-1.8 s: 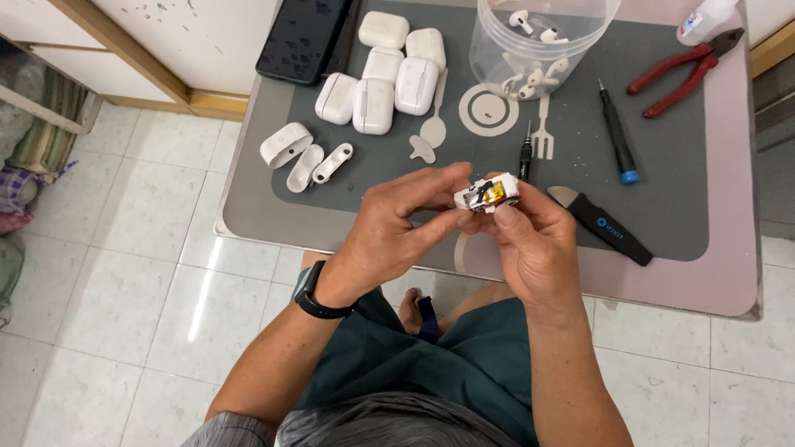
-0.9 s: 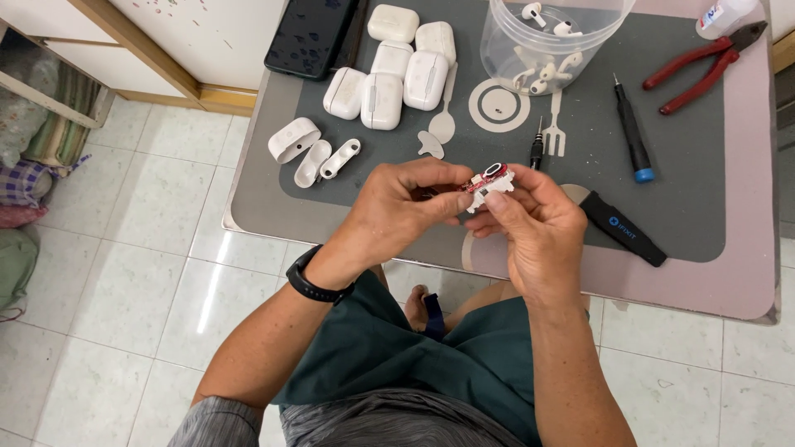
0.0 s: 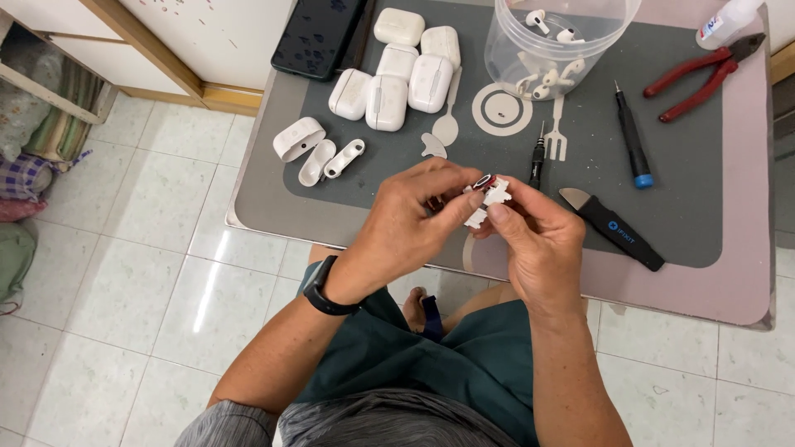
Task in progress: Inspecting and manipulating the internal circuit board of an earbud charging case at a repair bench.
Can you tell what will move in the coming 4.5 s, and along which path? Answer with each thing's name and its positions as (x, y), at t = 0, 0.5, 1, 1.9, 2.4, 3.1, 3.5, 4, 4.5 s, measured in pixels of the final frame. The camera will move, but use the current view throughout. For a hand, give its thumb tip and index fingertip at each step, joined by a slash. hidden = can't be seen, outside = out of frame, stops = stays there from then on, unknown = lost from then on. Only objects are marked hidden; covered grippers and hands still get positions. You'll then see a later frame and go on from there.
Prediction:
white charging case inner frame with battery and red circuit board: (488, 199) (489, 194) (486, 196) (469, 190) (470, 191) (467, 190) (467, 189) (476, 190) (482, 186)
left hand: (480, 195)/(488, 178) (474, 199)/(478, 158) (479, 204)/(478, 155) (460, 199)/(461, 160) (465, 208)/(460, 159) (462, 202)/(460, 160) (465, 203)/(463, 160) (472, 208)/(465, 156) (476, 199)/(473, 153)
right hand: (494, 206)/(501, 178) (505, 203)/(519, 162) (488, 212)/(511, 165) (484, 211)/(501, 161) (479, 215)/(499, 168) (485, 208)/(504, 162) (478, 216)/(505, 167) (482, 213)/(514, 159) (492, 208)/(513, 153)

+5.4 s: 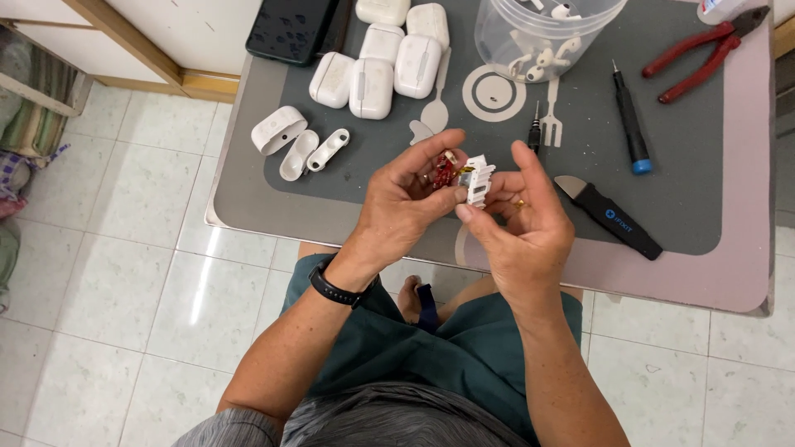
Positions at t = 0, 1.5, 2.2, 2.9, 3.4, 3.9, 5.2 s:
white charging case inner frame with battery and red circuit board: (468, 179) (480, 185) (499, 170) (490, 174) (489, 179) (478, 175) (477, 174)
left hand: (467, 195)/(459, 135) (461, 197)/(468, 188) (457, 174)/(438, 139) (465, 193)/(468, 192) (450, 172)/(452, 172) (439, 168)/(447, 166) (452, 175)/(448, 150)
right hand: (457, 210)/(521, 144) (469, 207)/(490, 171) (501, 199)/(504, 163) (501, 198)/(499, 165) (495, 202)/(495, 165) (479, 201)/(492, 157) (476, 200)/(499, 152)

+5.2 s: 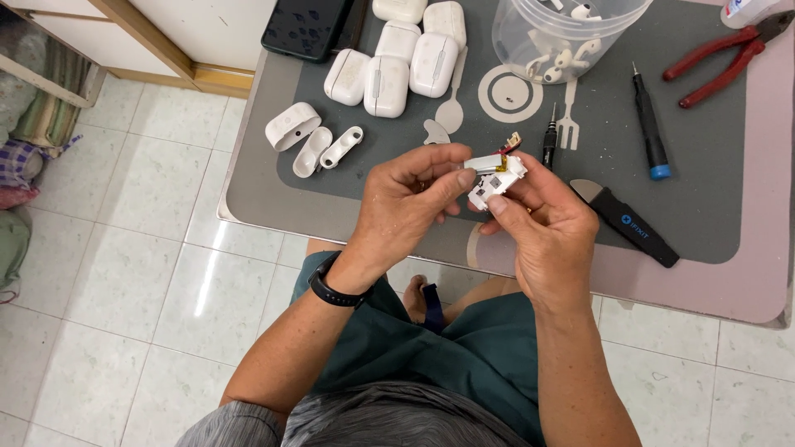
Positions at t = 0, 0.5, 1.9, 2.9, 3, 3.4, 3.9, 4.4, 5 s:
white charging case inner frame with battery and red circuit board: (494, 176) (500, 176) (490, 185) (490, 180) (493, 183) (493, 184) (489, 191) stops
left hand: (469, 177)/(466, 151) (478, 189)/(487, 187) (482, 201)/(478, 188) (487, 197)/(480, 181) (485, 201)/(481, 184) (499, 210)/(487, 170) (492, 213)/(487, 176) (486, 218)/(482, 196) (489, 211)/(483, 185)
right hand: (492, 203)/(517, 154) (494, 201)/(520, 158) (486, 215)/(514, 159) (484, 218)/(513, 159) (488, 212)/(514, 159) (490, 214)/(515, 157) (496, 212)/(513, 163) (505, 208)/(511, 173) (499, 204)/(505, 172)

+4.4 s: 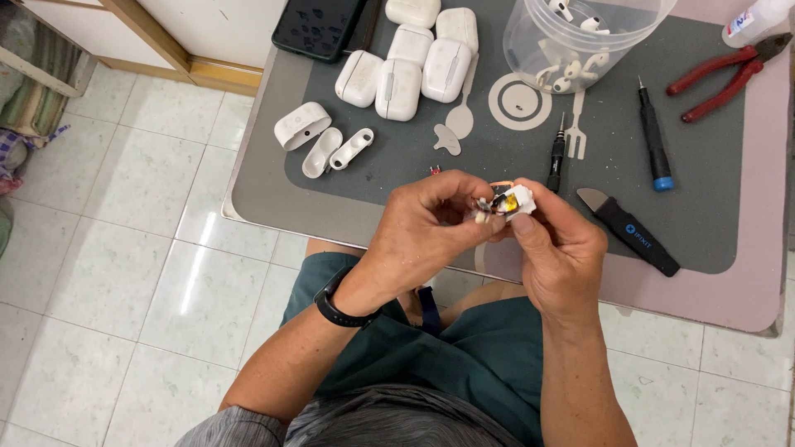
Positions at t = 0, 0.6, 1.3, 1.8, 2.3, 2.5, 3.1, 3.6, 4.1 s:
left hand: (503, 225)/(500, 203) (505, 217)/(499, 192) (499, 217)/(487, 166) (497, 205)/(502, 195) (500, 205)/(509, 195) (497, 205)/(507, 194) (483, 201)/(495, 196) (485, 207)/(499, 185) (492, 206)/(508, 192)

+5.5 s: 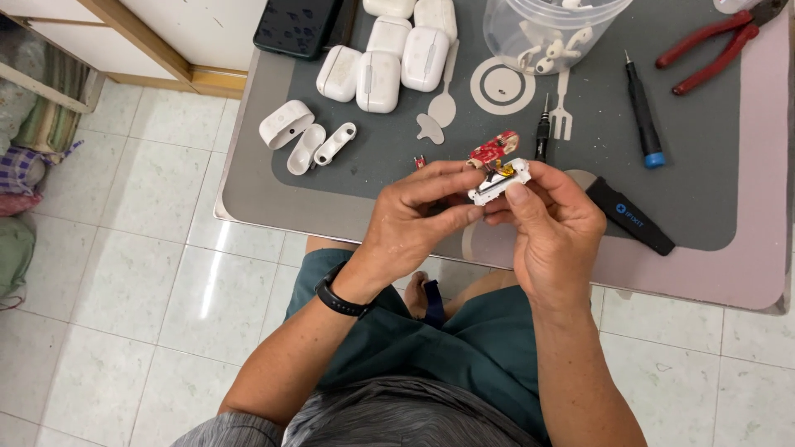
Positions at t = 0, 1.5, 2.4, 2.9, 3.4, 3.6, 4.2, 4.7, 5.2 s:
white charging case inner frame with battery and red circuit board: (499, 176) (513, 173) (524, 177) (522, 175) (520, 178) (508, 182) (495, 178) stops
left hand: (482, 214)/(481, 172) (479, 196)/(493, 185) (505, 204)/(502, 188) (512, 204)/(505, 175) (509, 221)/(506, 175) (497, 209)/(490, 172) (468, 192)/(464, 158) (478, 199)/(471, 160) (470, 190)/(467, 154)
right hand: (517, 189)/(526, 163) (522, 185)/(528, 151) (526, 187)/(535, 149) (524, 187)/(534, 150) (518, 188)/(527, 150) (511, 191)/(523, 154) (497, 196)/(514, 155) (508, 189)/(516, 155) (509, 199)/(522, 157)

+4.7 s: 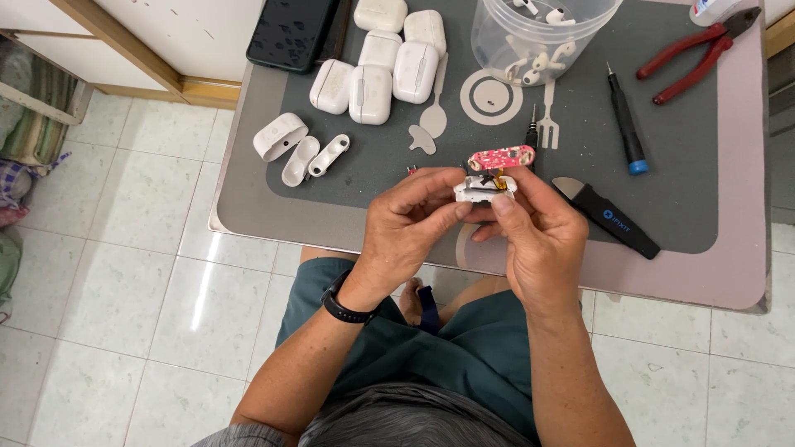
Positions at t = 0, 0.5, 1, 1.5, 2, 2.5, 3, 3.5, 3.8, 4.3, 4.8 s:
white charging case inner frame with battery and red circuit board: (488, 181) (486, 182) (489, 182) (492, 180) (496, 180) (501, 180) (504, 184) (502, 180) (495, 184) stops
left hand: (470, 208)/(462, 170) (462, 200)/(458, 164) (460, 201)/(459, 165) (471, 207)/(466, 182) (490, 212)/(484, 189) (490, 212)/(483, 187) (496, 213)/(492, 180) (488, 209)/(485, 183) (476, 199)/(478, 185) (480, 214)/(486, 192) (483, 220)/(482, 180)
right hand: (498, 198)/(505, 164) (500, 207)/(511, 166) (499, 207)/(519, 169) (508, 202)/(517, 166) (488, 194)/(516, 157) (490, 198)/(527, 154) (492, 200)/(528, 156) (504, 196)/(521, 158) (495, 198)/(513, 163) (502, 199)/(516, 161) (504, 200)/(522, 160)

